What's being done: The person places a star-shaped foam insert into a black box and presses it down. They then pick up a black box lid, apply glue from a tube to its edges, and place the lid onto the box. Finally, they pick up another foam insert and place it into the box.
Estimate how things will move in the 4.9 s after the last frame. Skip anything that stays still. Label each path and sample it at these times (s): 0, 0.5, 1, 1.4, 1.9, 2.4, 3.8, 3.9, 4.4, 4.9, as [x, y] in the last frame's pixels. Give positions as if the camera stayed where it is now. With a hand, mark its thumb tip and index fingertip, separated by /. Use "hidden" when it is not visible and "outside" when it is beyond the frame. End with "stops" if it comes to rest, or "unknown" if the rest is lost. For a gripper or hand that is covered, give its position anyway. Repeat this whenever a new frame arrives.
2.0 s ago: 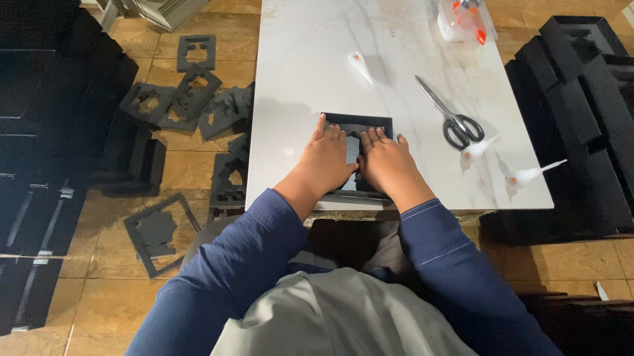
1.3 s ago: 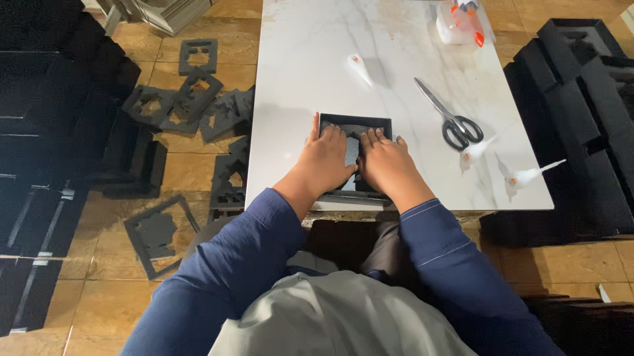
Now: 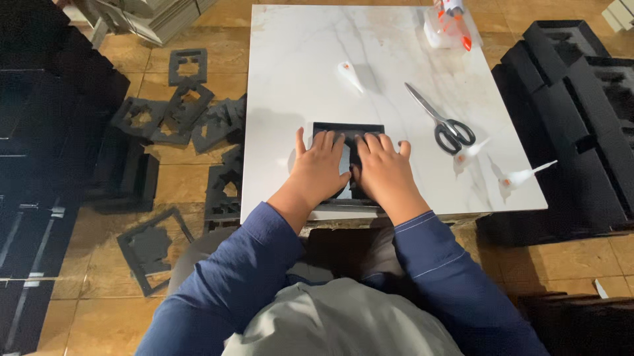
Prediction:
black open box: [348, 166] [348, 166] [348, 166] [348, 166] [348, 166] [336, 179] stops
gray foam insert with star cutout: [348, 168] [349, 168] [349, 168] [349, 168] [350, 166] [336, 181] stops
left hand: [349, 176]/[342, 143] [349, 175]/[340, 144] [350, 176]/[341, 142] [352, 176]/[341, 143] [354, 180]/[342, 145] [323, 190]/[312, 180] [303, 232]/[302, 221] [303, 232]/[303, 225] [310, 229]/[311, 227] [317, 227]/[324, 229]
right hand: [357, 172]/[359, 144] [354, 169]/[358, 145] [356, 170]/[357, 144] [357, 171]/[358, 145] [361, 171]/[360, 145] [376, 184]/[371, 181] [369, 235]/[375, 224] [372, 233]/[380, 229] [359, 230]/[365, 232] [354, 231]/[356, 232]

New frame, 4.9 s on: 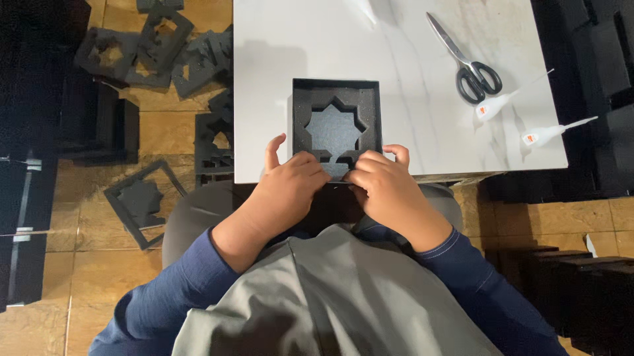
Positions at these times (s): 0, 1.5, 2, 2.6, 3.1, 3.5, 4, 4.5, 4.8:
left hand: [316, 187]/[324, 188] [314, 184]/[318, 187] [318, 185]/[325, 187] [342, 193]/[310, 160] [346, 164]/[314, 123] [343, 145]/[320, 106] stops
right hand: [356, 190]/[358, 191] [349, 191]/[354, 189] [345, 191]/[349, 188] [353, 165]/[366, 156] [344, 143]/[350, 121] [344, 132]/[346, 107] [338, 132]/[348, 106] [344, 132]/[350, 104] [346, 134]/[349, 106]

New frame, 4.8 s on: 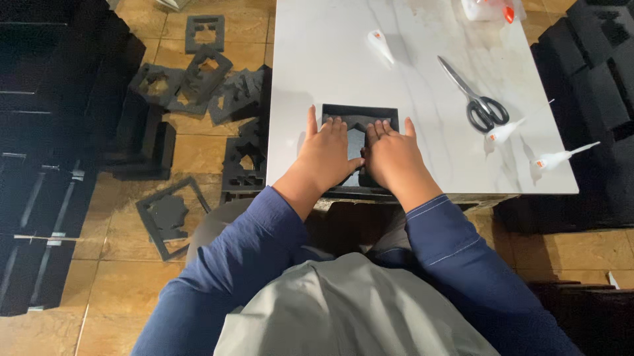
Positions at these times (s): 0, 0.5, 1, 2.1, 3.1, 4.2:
left hand: [364, 164]/[343, 131] [364, 165]/[344, 130] [364, 164]/[342, 130] [364, 164]/[349, 124] [364, 163]/[335, 136] [349, 169]/[328, 162]
right hand: [368, 155]/[370, 132] [369, 155]/[371, 131] [370, 154]/[370, 130] [372, 152]/[372, 127] [380, 146]/[381, 131] [387, 164]/[388, 160]

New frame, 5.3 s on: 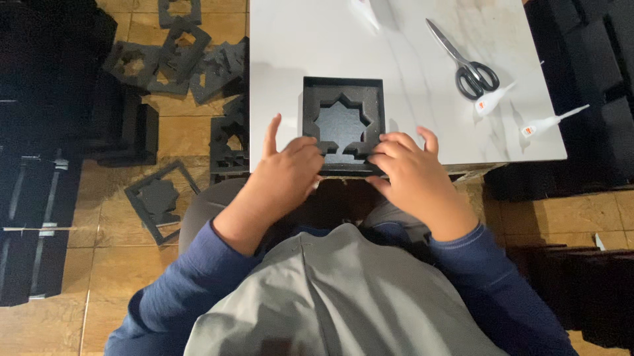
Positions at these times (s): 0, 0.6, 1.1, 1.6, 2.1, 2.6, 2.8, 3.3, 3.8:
left hand: [320, 180]/[318, 170] [329, 183]/[328, 177] [329, 189]/[316, 164] [359, 171]/[331, 128] [339, 141]/[326, 114] [338, 138]/[324, 108] [333, 124]/[328, 111] [331, 188]/[323, 166] [321, 182]/[328, 177]
right hand: [369, 183]/[373, 168] [359, 184]/[362, 180] [358, 178]/[375, 170] [348, 141]/[358, 138] [350, 139]/[356, 124] [348, 133]/[357, 122] [349, 126]/[353, 114] [360, 191]/[370, 167] [365, 182]/[366, 176]

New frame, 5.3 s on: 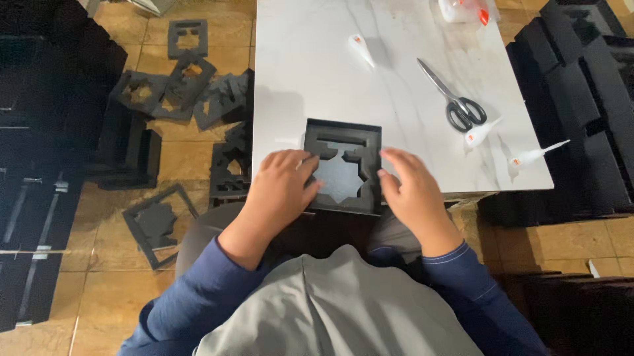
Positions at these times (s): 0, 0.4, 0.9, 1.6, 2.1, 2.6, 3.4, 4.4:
black open box: [342, 167] [341, 163] [341, 163] [341, 163] [341, 163] [341, 163] [341, 163] [420, 195]
gray foam insert with star cutout: [342, 168] [341, 165] [341, 165] [341, 165] [341, 165] [341, 165] [341, 165] [420, 196]
left hand: [320, 186]/[316, 166] [336, 188]/[317, 163] [345, 176]/[328, 140] [347, 180]/[330, 140] [346, 179]/[326, 140] [323, 175]/[320, 164] [331, 220]/[324, 205] [387, 245]/[372, 173]
right hand: [381, 175]/[382, 157] [360, 181]/[359, 160] [352, 163]/[352, 141] [351, 166]/[354, 146] [349, 166]/[353, 139] [369, 168]/[368, 163] [355, 222]/[360, 205] [447, 249]/[486, 208]

